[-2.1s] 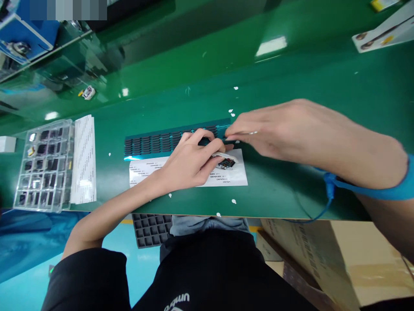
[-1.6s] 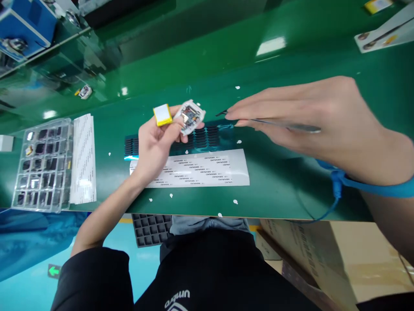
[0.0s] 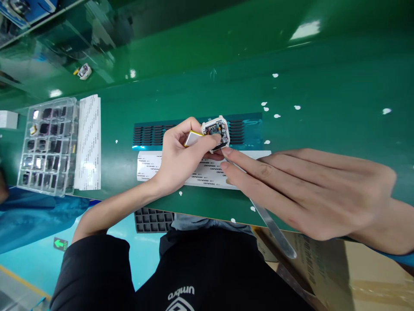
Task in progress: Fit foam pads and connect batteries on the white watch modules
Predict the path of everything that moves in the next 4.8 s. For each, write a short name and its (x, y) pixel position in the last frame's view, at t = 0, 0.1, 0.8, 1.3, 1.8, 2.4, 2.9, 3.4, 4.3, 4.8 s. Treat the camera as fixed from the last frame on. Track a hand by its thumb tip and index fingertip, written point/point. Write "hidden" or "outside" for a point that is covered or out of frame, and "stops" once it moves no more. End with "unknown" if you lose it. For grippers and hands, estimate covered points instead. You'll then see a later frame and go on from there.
metal tweezers: (261, 210) (257, 209) (309, 213) (314, 199) (279, 186) (262, 198) hidden hidden (267, 185) (248, 190)
white watch module with battery: (215, 133) (216, 134) (221, 128) (216, 126) (179, 88) (146, 62) stops
white watch module with battery: hidden hidden hidden hidden outside outside outside hidden (224, 152) (221, 164)
left hand: (221, 133)/(198, 143) (221, 133)/(199, 144) (232, 128)/(216, 122) (224, 132)/(211, 123) (180, 92)/(177, 73) (295, 8)/(281, 14) outside outside (229, 145)/(236, 139) (226, 156)/(241, 152)
right hand: (242, 173)/(225, 169) (241, 173)/(225, 170) (275, 186)/(243, 160) (267, 190)/(245, 160) (244, 163)/(233, 158) (253, 168)/(227, 169) unknown

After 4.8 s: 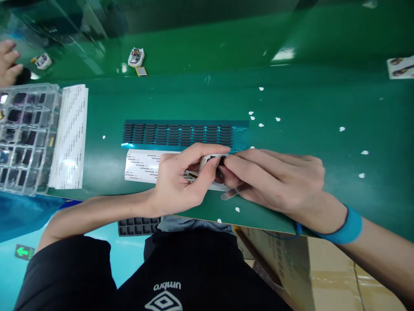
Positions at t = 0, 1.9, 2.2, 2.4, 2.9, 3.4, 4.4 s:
metal tweezers: (235, 191) (251, 168) (251, 174) (251, 176) (252, 177) (252, 179) (277, 206)
white watch module with battery: (212, 166) (214, 159) (215, 159) (215, 158) (215, 156) (214, 155) (219, 172)
left hand: (218, 158)/(231, 155) (226, 159)/(223, 153) (226, 158)/(227, 149) (224, 157)/(226, 148) (225, 155)/(224, 148) (222, 154)/(223, 145) (225, 172)/(250, 154)
right hand: (231, 159)/(225, 166) (249, 149)/(219, 153) (249, 147)/(221, 149) (252, 143)/(229, 145) unknown

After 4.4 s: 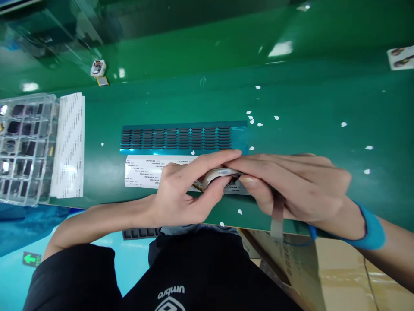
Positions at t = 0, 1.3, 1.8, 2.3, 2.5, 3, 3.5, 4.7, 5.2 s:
metal tweezers: (278, 212) (334, 148) (340, 104) (272, 122) (270, 122) (267, 123) (260, 120) (299, 117) (290, 121)
white watch module with battery: (219, 177) (223, 176) (232, 182) (227, 177) (227, 178) (229, 176) (228, 175) (230, 171) (231, 172)
left hand: (224, 177)/(248, 158) (242, 172)/(235, 175) (238, 190)/(240, 184) (229, 181)/(228, 178) (230, 180)/(230, 176) (234, 179)/(231, 176) (233, 177)/(230, 174) (237, 187)/(234, 161) (238, 188)/(231, 161)
right hand: (241, 172)/(225, 173) (290, 119)/(264, 124) (280, 115)/(273, 143) (247, 140)/(253, 159) (246, 141)/(248, 156) (243, 143)/(247, 159) (234, 142)/(242, 158) (250, 146)/(246, 162) (244, 142)/(238, 161)

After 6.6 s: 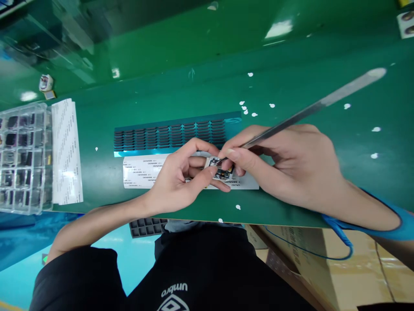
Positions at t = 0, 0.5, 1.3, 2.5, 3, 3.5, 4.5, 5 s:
metal tweezers: (294, 119) (330, 70) (265, 111) (297, 125) (297, 149) (262, 185) (256, 196) (249, 174)
white watch module with battery: (221, 168) hidden (218, 154) (178, 122) (183, 112) (178, 125) (187, 140) (188, 131)
small black foam pad: hidden hidden hidden (234, 89) (224, 102) (214, 121) (197, 152) (196, 145)
left hand: (226, 167)/(217, 159) (231, 171)/(233, 165) (210, 146)/(216, 142) (185, 124)/(174, 127) (189, 111)/(186, 130) (187, 130)/(168, 134) (204, 143)/(180, 150) (197, 137)/(188, 113)
right hand: (221, 148)/(226, 167) (253, 94)/(246, 119) (230, 117)/(220, 126) (255, 110)/(241, 96) (247, 127)/(227, 113) (230, 152)/(203, 161) (222, 161)/(202, 165) (223, 154)/(195, 154)

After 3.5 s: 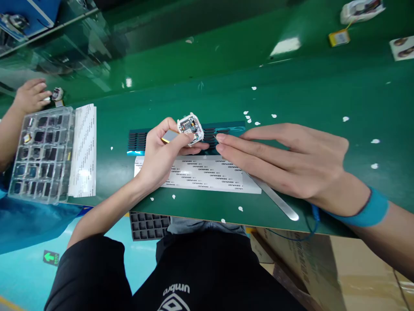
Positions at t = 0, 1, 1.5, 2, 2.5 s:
metal tweezers: (262, 185) (257, 195) (251, 175) (272, 174) (280, 181)
white watch module with battery: (190, 129) (198, 141) (198, 135) (196, 133) (202, 137)
small black foam pad: (220, 127) (204, 154) (204, 148) hidden hidden
left hand: (196, 134)/(179, 137) (210, 146)/(189, 152) (205, 141)/(197, 120) (203, 139)/(198, 128) (204, 138)/(206, 140)
right hand: (234, 155)/(210, 161) (226, 163)/(208, 165) (228, 157)/(203, 155) (238, 161)/(214, 154) (233, 164)/(208, 155)

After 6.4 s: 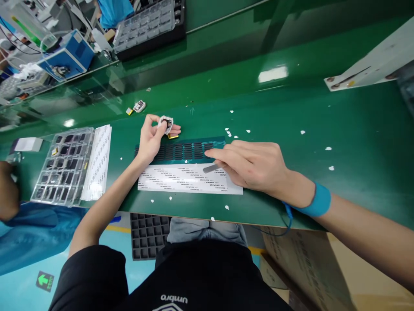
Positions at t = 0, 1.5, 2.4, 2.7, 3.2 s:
metal tweezers: (215, 166) (226, 167) (231, 166) (242, 151) (218, 180)
white watch module with battery: (166, 124) (195, 162) stops
left hand: (168, 116)/(160, 121) (200, 161)/(206, 157) (204, 164)/(209, 161) (203, 164)/(208, 160) (200, 162)/(206, 160)
right hand: (217, 152)/(208, 153) (209, 159)/(207, 159) (244, 145)/(222, 144) (245, 138)/(221, 125) (220, 162)/(208, 163)

